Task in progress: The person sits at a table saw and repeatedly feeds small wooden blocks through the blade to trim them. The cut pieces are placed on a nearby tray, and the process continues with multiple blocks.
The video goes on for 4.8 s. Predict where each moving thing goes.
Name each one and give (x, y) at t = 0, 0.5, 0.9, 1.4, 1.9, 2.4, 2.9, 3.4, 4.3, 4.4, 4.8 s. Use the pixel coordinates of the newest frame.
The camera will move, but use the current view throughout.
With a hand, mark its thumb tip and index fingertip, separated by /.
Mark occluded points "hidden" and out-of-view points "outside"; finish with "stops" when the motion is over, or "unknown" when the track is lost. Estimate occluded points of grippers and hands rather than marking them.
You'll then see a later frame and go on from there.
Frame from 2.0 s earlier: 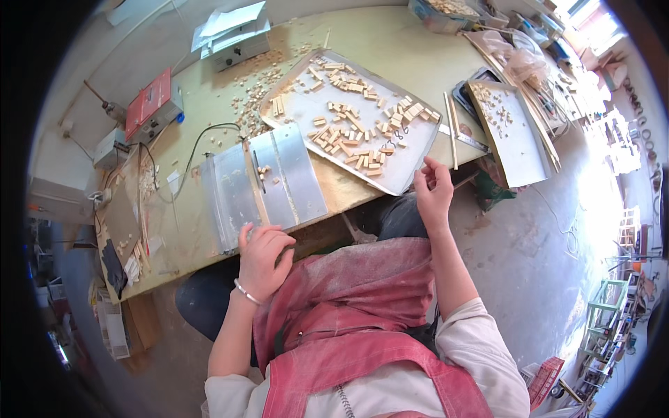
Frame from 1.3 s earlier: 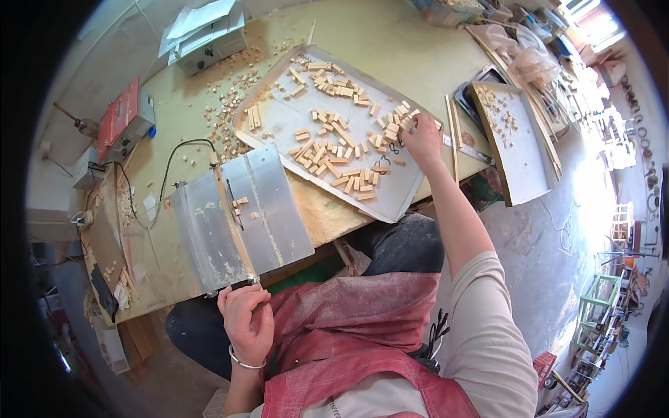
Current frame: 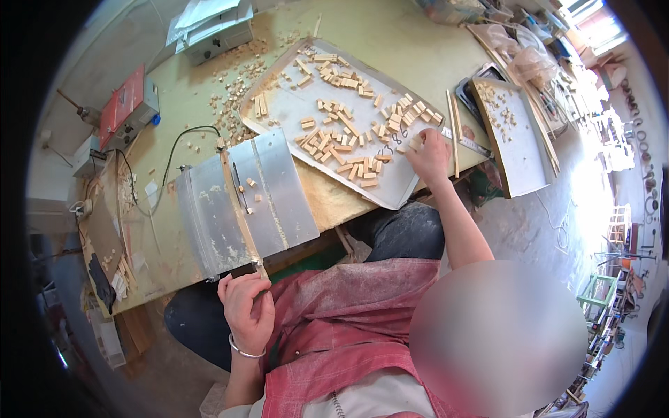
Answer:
first bunch of small wooden blocks: (411, 144) (409, 149) (409, 149) (407, 147) (414, 151) (414, 151) (414, 146) (411, 145) (256, 231) stops
left hand: (266, 294)/(266, 286) (265, 292)/(266, 283) (265, 289)/(267, 282) (269, 296)/(269, 288) (256, 298)/(257, 292) (260, 295)/(261, 288) (264, 293)/(265, 286) (263, 294)/(264, 286) (256, 246)/(244, 230) (258, 245)/(245, 228) (266, 246)/(249, 221)
right hand: (412, 151)/(421, 136) (418, 118)/(420, 113) (419, 131)/(421, 129) (408, 159)/(417, 140) (425, 151)/(430, 140) (424, 137)/(424, 134) (419, 162)/(421, 157) (414, 160)/(416, 138) (269, 241)/(256, 220) (270, 240)/(255, 216) (275, 242)/(258, 215)

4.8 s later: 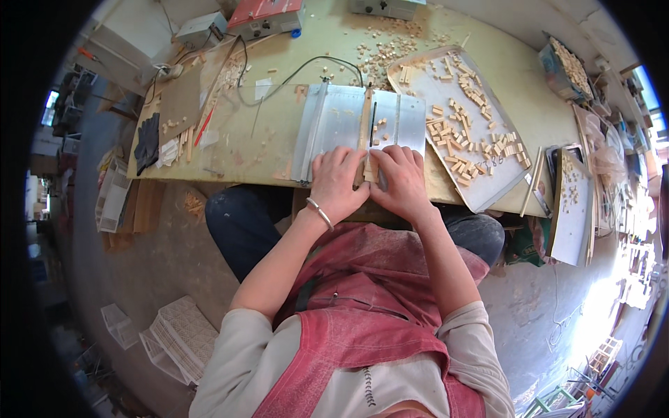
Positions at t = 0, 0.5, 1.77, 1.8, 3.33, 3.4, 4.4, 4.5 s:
right hand: (375, 184)/(375, 154) (389, 178)/(388, 164) (380, 183)/(381, 163) (380, 183)/(382, 164) (380, 184)/(381, 177) (381, 186)/(382, 177) (378, 191)/(380, 177) (379, 188)/(383, 168)

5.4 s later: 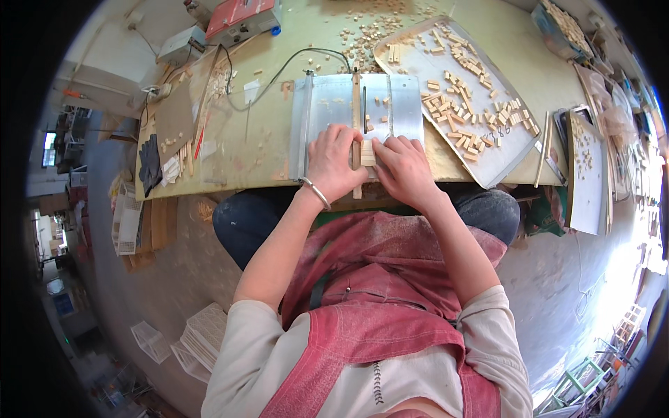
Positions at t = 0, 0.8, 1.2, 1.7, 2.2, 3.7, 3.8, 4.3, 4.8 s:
first bunch of small wooden blocks: (368, 153) (368, 134) (368, 126) (368, 115) (376, 126) (366, 154) (365, 153) (365, 145) (365, 134)
left hand: (361, 168)/(358, 141) (356, 146)/(356, 124) (359, 142)/(356, 117) (358, 129)/(356, 106) (358, 154)/(356, 129) (358, 161)/(357, 138) (358, 161)/(357, 138) (358, 157)/(356, 133) (359, 148)/(355, 126)
right hand: (379, 166)/(374, 145) (379, 149)/(374, 124) (379, 140)/(374, 117) (380, 127)/(375, 108) (384, 138)/(386, 116) (377, 161)/(375, 148) (376, 162)/(375, 149) (377, 157)/(379, 142) (494, 171)/(503, 157)

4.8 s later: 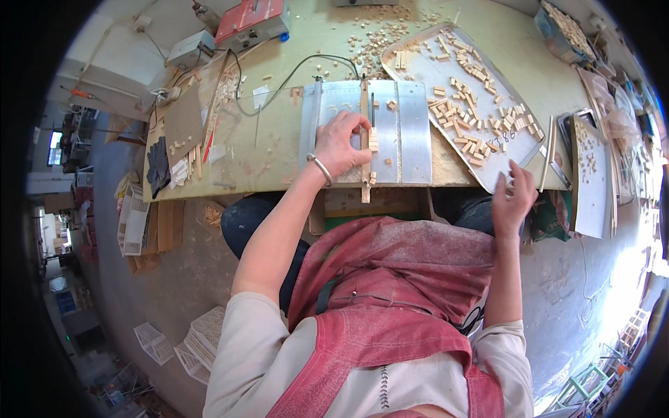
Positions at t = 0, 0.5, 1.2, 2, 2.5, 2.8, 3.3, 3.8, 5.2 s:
first bunch of small wooden blocks: (373, 139) (374, 127) (373, 118) (375, 117) (375, 117) (375, 117) (375, 117) hidden hidden
long thin wooden stick: (548, 154) (548, 154) (548, 154) (548, 154) (555, 160) (474, 187) (436, 148) hidden (525, 138)
left hand: (367, 153)/(364, 131) (367, 140)/(362, 119) (366, 133)/(362, 111) (361, 200)/(361, 189) (343, 195)/(342, 178) (317, 218)/(314, 215) (310, 223)/(307, 220) (311, 205)/(306, 197) (194, 163)/(194, 164)
right hand: (500, 176)/(509, 162) (521, 181)/(527, 171) (550, 197)/(555, 193) (543, 188)/(544, 195) (547, 190)/(545, 192) (515, 200)/(513, 199) (492, 158)/(491, 156) (491, 108)/(489, 104) (548, 178)/(549, 177)

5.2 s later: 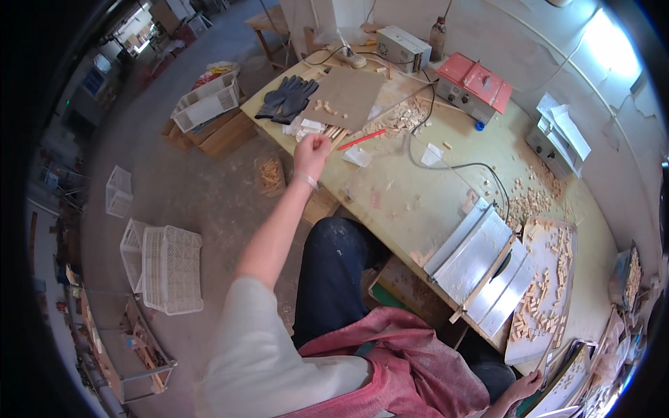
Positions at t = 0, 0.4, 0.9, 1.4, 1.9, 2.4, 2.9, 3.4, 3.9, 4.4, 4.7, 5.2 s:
long thin wooden stick: (551, 341) (546, 356) (549, 362) (557, 350) stops
second bunch of small wooden blocks: hidden hidden (556, 339) (556, 339) (555, 343) (552, 343) (548, 339) (548, 339) (514, 337) (481, 305) (475, 299) (476, 299)
left hand: (327, 140)/(326, 140) (333, 122)/(328, 113) (338, 221)/(341, 198) (332, 212)/(332, 196) (328, 210)/(330, 195) (329, 211)/(329, 196) (328, 211)/(329, 195) (330, 213)/(329, 196) (367, 234)/(372, 224) (461, 307)/(482, 287) stops
right hand: (537, 373)/(538, 372) (530, 381)/(532, 381) (527, 383)/(526, 381) (543, 355)/(550, 354) (548, 345)/(552, 345) (544, 345)/(551, 343) (538, 341)/(549, 337) (538, 342)/(548, 338) (500, 332)/(511, 326) (466, 322)/(500, 298) (440, 316)/(483, 295) (447, 319)/(474, 304)

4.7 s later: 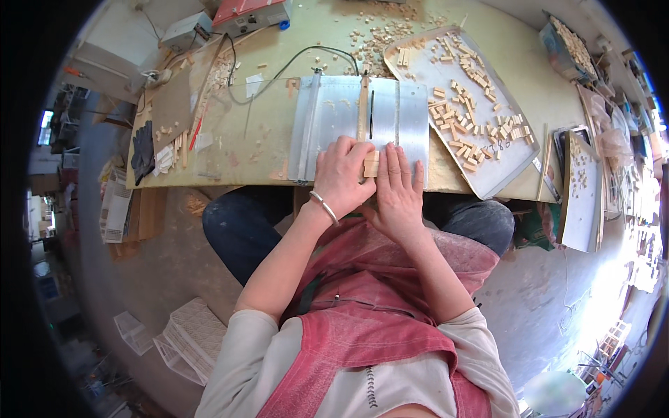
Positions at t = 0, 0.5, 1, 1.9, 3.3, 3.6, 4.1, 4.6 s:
second bunch of small wooden blocks: (371, 164) (370, 163) (370, 166) (371, 159) (373, 127) (373, 121) (373, 136) (368, 154)
left hand: (368, 178)/(370, 149) (369, 177)/(368, 150) (366, 177)/(365, 148) (362, 170)/(361, 149) (362, 140)/(361, 116) (363, 135)/(361, 111) (362, 158)/(360, 134) (358, 162)/(357, 139)
right hand: (365, 203)/(384, 153) (370, 202)/(379, 169) (383, 180)/(380, 154) (384, 176)/(382, 146) (381, 143)/(383, 118) (385, 139)/(384, 113) (382, 151)/(383, 126) (380, 168)/(379, 141)

